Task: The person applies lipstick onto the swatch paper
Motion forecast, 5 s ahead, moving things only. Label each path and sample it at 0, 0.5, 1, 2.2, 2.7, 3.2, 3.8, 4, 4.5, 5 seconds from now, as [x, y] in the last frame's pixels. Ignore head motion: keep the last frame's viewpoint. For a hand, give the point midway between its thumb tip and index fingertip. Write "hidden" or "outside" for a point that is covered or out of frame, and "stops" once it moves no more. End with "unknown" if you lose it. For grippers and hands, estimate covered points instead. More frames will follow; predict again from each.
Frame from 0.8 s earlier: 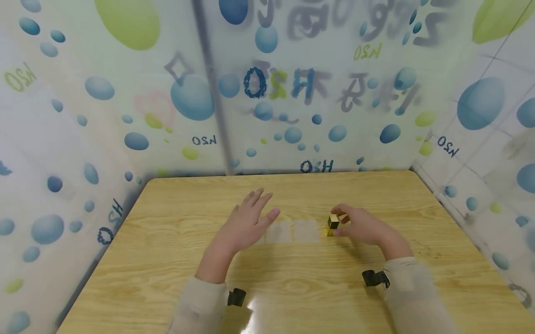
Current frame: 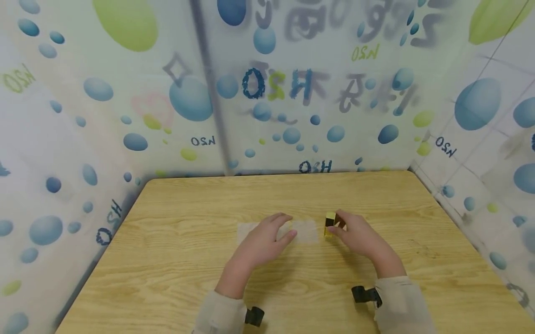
gold lipstick tube with red tip: [329, 231] [322, 230] [312, 237] [307, 238] [307, 239] [308, 237] [303, 231] stops
square gold lipstick cap: [330, 219] [323, 217] [300, 230] [287, 233] [288, 233] [289, 232] [283, 228] [284, 228] [280, 228] [276, 226]
left hand: [291, 224] [301, 227] [294, 228] [288, 236] [289, 235] [289, 237] [283, 231] [283, 230] [282, 232] [277, 229]
right hand: [324, 226] [316, 228] [294, 235] [286, 240] [287, 239] [289, 240] [286, 237] stops

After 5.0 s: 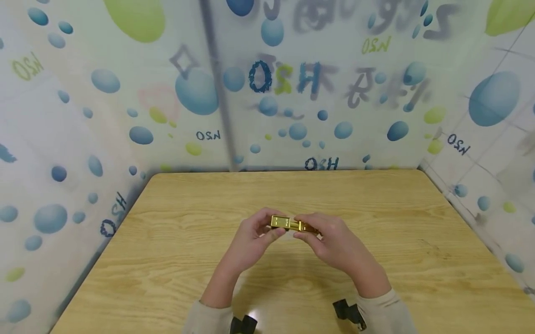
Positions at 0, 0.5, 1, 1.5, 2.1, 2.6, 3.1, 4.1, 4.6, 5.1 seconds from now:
gold lipstick tube with red tip: [305, 227] [305, 226] [309, 221] [319, 213] [332, 206] stops
square gold lipstick cap: [280, 222] [275, 221] [267, 216] [239, 206] [203, 210] [191, 225] stops
left hand: [282, 225] [278, 224] [269, 219] [239, 208] [202, 211] [187, 228] [187, 239] [188, 241] [188, 238] [187, 231]
right hand: [289, 230] [291, 230] [294, 223] [304, 215] [317, 207] stops

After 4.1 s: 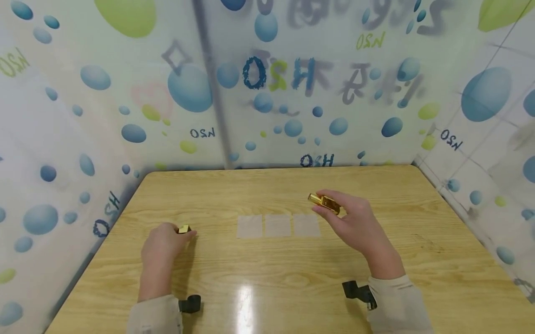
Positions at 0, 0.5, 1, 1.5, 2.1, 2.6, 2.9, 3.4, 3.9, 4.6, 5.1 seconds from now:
gold lipstick tube with red tip: [325, 202] [326, 202] [326, 203] [324, 205] [305, 204] [299, 213] [298, 210] [298, 211] [299, 208] [297, 207] [300, 214]
left hand: [183, 240] [184, 237] [182, 230] [196, 205] [281, 201] [296, 209] [296, 205] [300, 202] [300, 200] [301, 203] [305, 208]
right hand: [309, 204] [310, 204] [312, 205] [310, 208] [296, 208] [288, 216] [289, 212] [290, 212] [293, 209] [292, 212] [296, 220]

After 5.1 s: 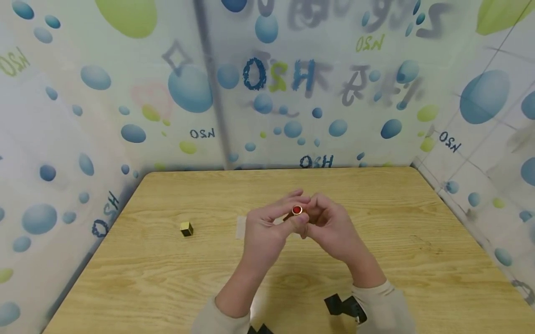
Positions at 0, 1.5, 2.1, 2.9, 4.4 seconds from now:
gold lipstick tube with red tip: [299, 214] [306, 225] [298, 203] [296, 207] [296, 201]
left hand: [304, 208] [310, 226] [293, 198] stops
right hand: [295, 220] [300, 237] [284, 208] [284, 217] [290, 211]

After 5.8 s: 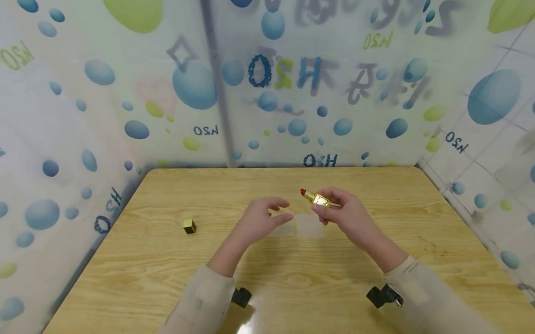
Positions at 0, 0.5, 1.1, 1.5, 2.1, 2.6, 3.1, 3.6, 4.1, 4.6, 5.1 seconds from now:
gold lipstick tube with red tip: [317, 199] [322, 209] [319, 213] stops
left hand: [288, 210] [290, 220] [294, 222] stops
right hand: [309, 202] [313, 211] [312, 216] [313, 213] [312, 211] [312, 213] [311, 211] [311, 213] stops

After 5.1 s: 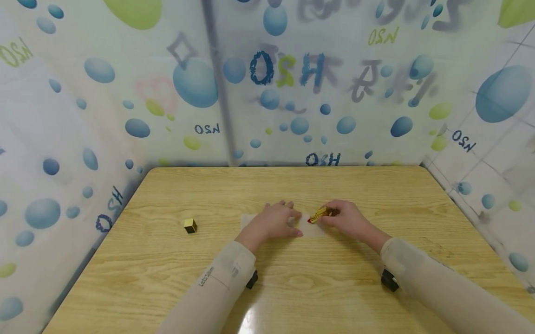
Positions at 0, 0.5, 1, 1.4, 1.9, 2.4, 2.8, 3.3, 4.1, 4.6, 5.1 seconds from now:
gold lipstick tube with red tip: [322, 213] [323, 218] [323, 223] [321, 218] [322, 213] [322, 213] [322, 218] [323, 225] [328, 205] [316, 199] [301, 203]
right hand: [315, 216] [315, 221] [314, 226] [313, 221] [313, 215] [313, 216] [313, 221] [313, 228] [321, 208] [308, 202] [293, 206]

